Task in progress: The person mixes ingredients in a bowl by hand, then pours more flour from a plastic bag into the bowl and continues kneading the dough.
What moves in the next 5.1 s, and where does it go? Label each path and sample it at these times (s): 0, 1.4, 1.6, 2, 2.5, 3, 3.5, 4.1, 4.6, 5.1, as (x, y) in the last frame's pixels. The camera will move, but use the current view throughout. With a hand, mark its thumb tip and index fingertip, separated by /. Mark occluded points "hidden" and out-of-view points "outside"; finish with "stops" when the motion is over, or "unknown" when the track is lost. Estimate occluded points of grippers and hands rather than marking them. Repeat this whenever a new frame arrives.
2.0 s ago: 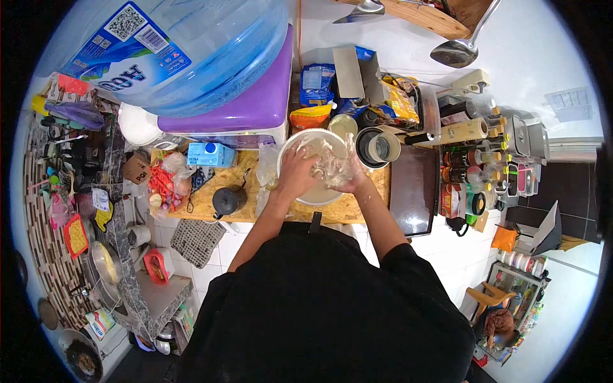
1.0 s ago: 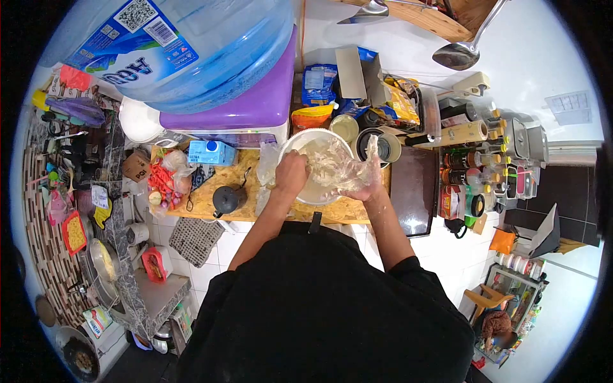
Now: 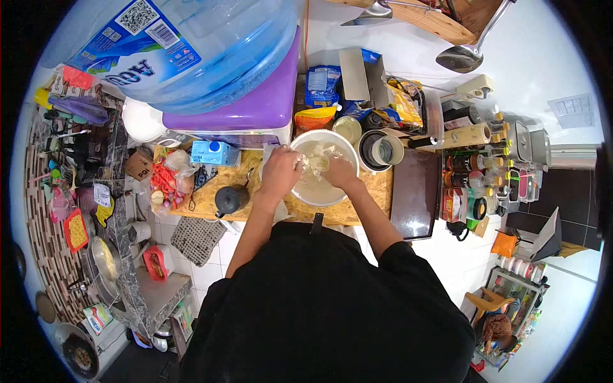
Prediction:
left hand: (302, 164)/(299, 155) (309, 153)/(306, 170) (308, 152)/(307, 169) (308, 153)/(306, 167) (289, 167)/(280, 151) (287, 164)/(282, 149) stops
right hand: (322, 168)/(328, 159) (319, 169)/(324, 160) (321, 168)/(329, 163) (317, 169)/(326, 161) (311, 176)/(316, 169) (307, 167)/(310, 167) (320, 180)/(322, 179) (301, 170)/(303, 169) (319, 172)/(316, 169) (310, 172)/(316, 169)

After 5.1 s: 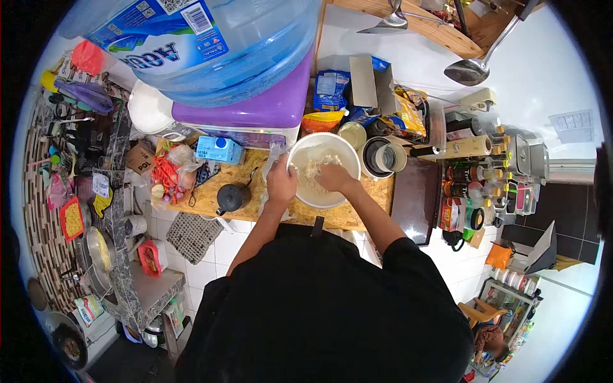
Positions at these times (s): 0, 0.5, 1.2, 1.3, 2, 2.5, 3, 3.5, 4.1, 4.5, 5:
sticky pale dough: (320, 169) (328, 170) (314, 173) (313, 172) (311, 175) (320, 165) (321, 179) (316, 170) (321, 183) (314, 167) (318, 180)
right hand: (313, 175)/(319, 172) (322, 175)/(327, 174) (303, 173)/(313, 173) (302, 173)/(310, 172) (303, 188)/(305, 189) (323, 158)/(314, 156) (314, 191)/(316, 192) (314, 160)/(315, 161) (318, 191)/(319, 189) (309, 157)/(307, 159) (312, 192)/(313, 192)

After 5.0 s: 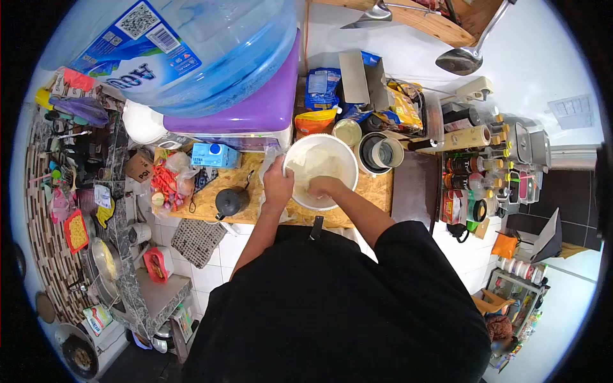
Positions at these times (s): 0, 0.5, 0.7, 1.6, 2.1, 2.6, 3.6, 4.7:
sticky pale dough: (316, 179) (307, 162) (310, 176) (308, 164) (316, 167) (307, 164) (313, 168) (309, 172)
left hand: (289, 166)/(285, 152) (289, 167)/(286, 152) (290, 166)/(286, 152) (288, 167)/(285, 151) (288, 167)/(285, 152) (288, 167)/(286, 152) (288, 167)/(286, 151) (299, 174)/(285, 154)
right hand: (310, 191)/(311, 191) (302, 162)/(301, 163) (297, 182)/(297, 187) (299, 165)/(299, 169) (326, 185)/(331, 178) (298, 171)/(304, 167) (311, 183)/(317, 174) (306, 173)/(300, 174)

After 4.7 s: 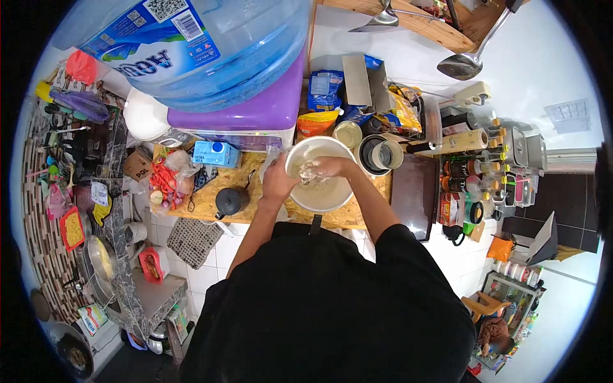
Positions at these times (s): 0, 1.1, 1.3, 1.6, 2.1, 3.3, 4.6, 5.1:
sticky pale dough: (310, 172) (324, 182) (323, 180) (320, 166) (324, 183) (313, 177) stops
left hand: (300, 174)/(287, 154) (290, 165)/(287, 151) stops
right hand: (307, 173)/(302, 174) (318, 195)/(319, 194) (318, 190)/(318, 188) (323, 182)/(322, 182) (316, 189)/(321, 190) (307, 180)/(311, 169) (313, 185)/(318, 178) (311, 181)/(314, 178)

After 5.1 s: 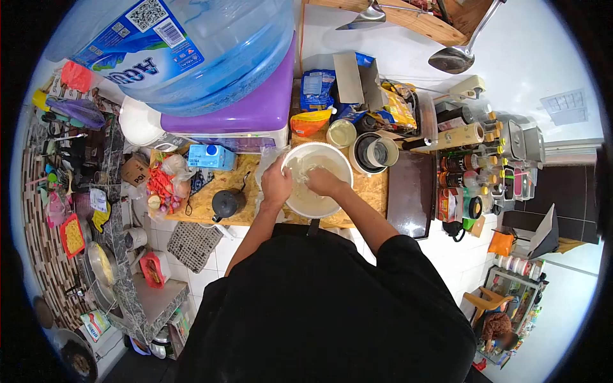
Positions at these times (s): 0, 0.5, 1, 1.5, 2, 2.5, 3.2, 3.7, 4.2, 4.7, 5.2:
sticky pale dough: (308, 174) (306, 172) (314, 191) (311, 180) (314, 177) (311, 176) (323, 174) (303, 188) (307, 189) (310, 177) (309, 175)
right hand: (306, 181)/(310, 178) (300, 191)/(303, 188) (308, 204)/(310, 198) (307, 190)/(306, 182) (311, 170)/(312, 173) (310, 188)/(314, 177) (318, 185)/(321, 184) (294, 189)/(297, 190) (297, 185)/(294, 181) (313, 158)/(300, 163) (312, 165)/(307, 163)

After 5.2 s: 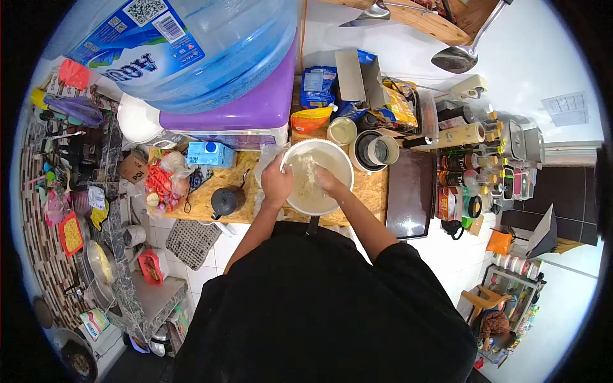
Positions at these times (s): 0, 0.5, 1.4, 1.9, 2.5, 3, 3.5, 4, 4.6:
sticky pale dough: (309, 172) (312, 173) (318, 169) (318, 175) (315, 185) (310, 177) (311, 172) (316, 171) (323, 172)
left hand: (288, 163)/(285, 150) (295, 170)/(281, 150) (284, 170)/(282, 153) (284, 169)/(281, 153) (283, 166)/(280, 151) (295, 173)/(292, 156) (315, 188)/(315, 177) (307, 184)/(307, 178) (306, 180)/(302, 171)
right hand: (312, 162)/(307, 160) (324, 153)/(305, 158) (307, 187)/(316, 181) (308, 181)/(313, 178) (307, 196)/(309, 194) (313, 155)/(295, 166) (327, 150)/(297, 158) (334, 147)/(305, 155) (347, 139)/(314, 152)

